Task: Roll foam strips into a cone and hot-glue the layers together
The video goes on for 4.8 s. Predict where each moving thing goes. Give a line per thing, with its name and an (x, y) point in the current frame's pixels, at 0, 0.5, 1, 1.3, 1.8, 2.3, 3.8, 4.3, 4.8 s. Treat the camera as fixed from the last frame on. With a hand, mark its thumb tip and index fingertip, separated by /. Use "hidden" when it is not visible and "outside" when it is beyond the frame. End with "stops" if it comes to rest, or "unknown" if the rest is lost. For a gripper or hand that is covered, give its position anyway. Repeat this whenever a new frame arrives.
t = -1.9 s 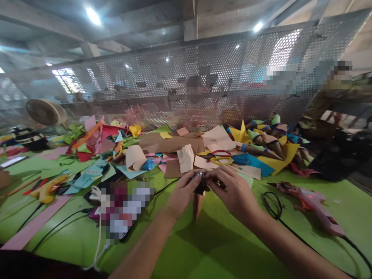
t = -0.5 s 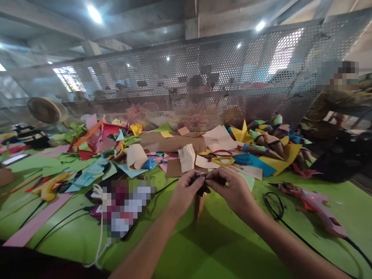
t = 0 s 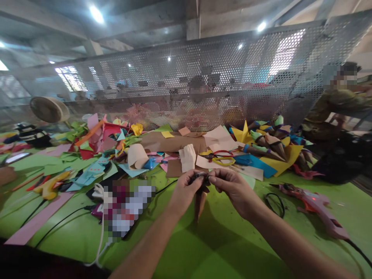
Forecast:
small plastic packet of black clay: (202, 179) (201, 181) (183, 176) (183, 180) (180, 180) (179, 179) hidden (175, 190) (175, 190)
small black clay piece: hidden (211, 173) (218, 172) (219, 168) (220, 166) (219, 169) (202, 177) hidden hidden
left hand: (207, 176)/(207, 178) (207, 180)/(209, 180) (184, 175)/(188, 175) (184, 181)/(186, 181) (185, 178)/(186, 175) (185, 176)/(186, 174) (189, 161)/(195, 160) (184, 178)/(192, 163) (177, 183)/(192, 166)
right hand: (208, 177)/(210, 179) (211, 176)/(213, 173) (219, 170)/(222, 169) (218, 167)/(221, 170) (222, 165)/(221, 171) (220, 168)/(223, 171) (207, 179)/(205, 172) (189, 211)/(185, 179) (175, 242)/(172, 193)

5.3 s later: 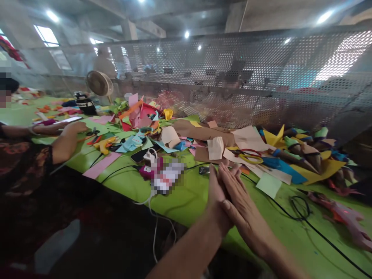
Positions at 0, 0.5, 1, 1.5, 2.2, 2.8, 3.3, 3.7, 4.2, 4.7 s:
brown cone with peach swirl top: (229, 182) (229, 182) (229, 182) (229, 182) (229, 182) (229, 182) (229, 171) (235, 175) (241, 184) (242, 184)
small black clay piece: hidden hidden hidden (218, 187) (234, 171) (253, 157) (260, 160) (260, 160) (261, 164) (260, 166)
right hand: (220, 209)/(220, 174) (218, 219)/(217, 180) (216, 226)/(214, 184) (222, 188)/(215, 173) (240, 177)/(240, 174) (258, 159)/(256, 158) (268, 162)/(267, 160) (266, 163)/(263, 160) (269, 165)/(264, 164) (267, 165)/(262, 166)

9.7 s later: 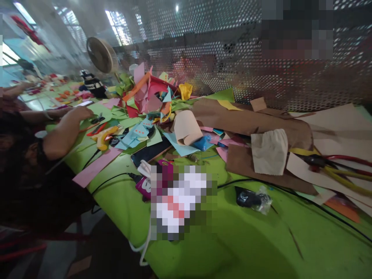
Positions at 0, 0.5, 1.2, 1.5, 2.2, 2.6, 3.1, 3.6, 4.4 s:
small plastic packet of black clay: (253, 199) (253, 199) (253, 199) (253, 199) (253, 199) (253, 199) (254, 198) (307, 215) (340, 247)

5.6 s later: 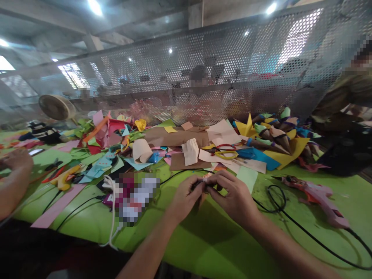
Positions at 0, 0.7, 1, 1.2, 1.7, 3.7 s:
small plastic packet of black clay: (201, 184) (197, 184) (192, 182) (186, 176) hidden (153, 174)
small black clay piece: hidden (206, 186) (211, 181) (216, 177) (211, 174) hidden
left hand: (204, 182)/(207, 187) (201, 182)/(202, 187) (197, 178)/(198, 181) (189, 172)/(190, 174) (180, 166)/(180, 162) (210, 196)/(227, 169)
right hand: (209, 185)/(206, 186) (207, 185)/(208, 185) (213, 181)/(212, 180) (221, 174)/(216, 174) (219, 174)/(211, 169) (206, 202)/(202, 161)

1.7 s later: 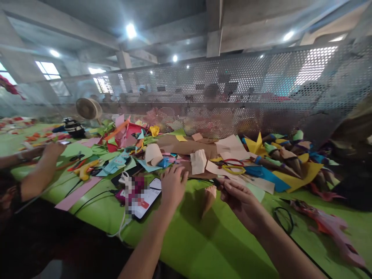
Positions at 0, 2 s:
left hand: (188, 173)/(188, 170) (216, 201)/(233, 181)
right hand: (225, 185)/(218, 180) (213, 205)/(211, 169)

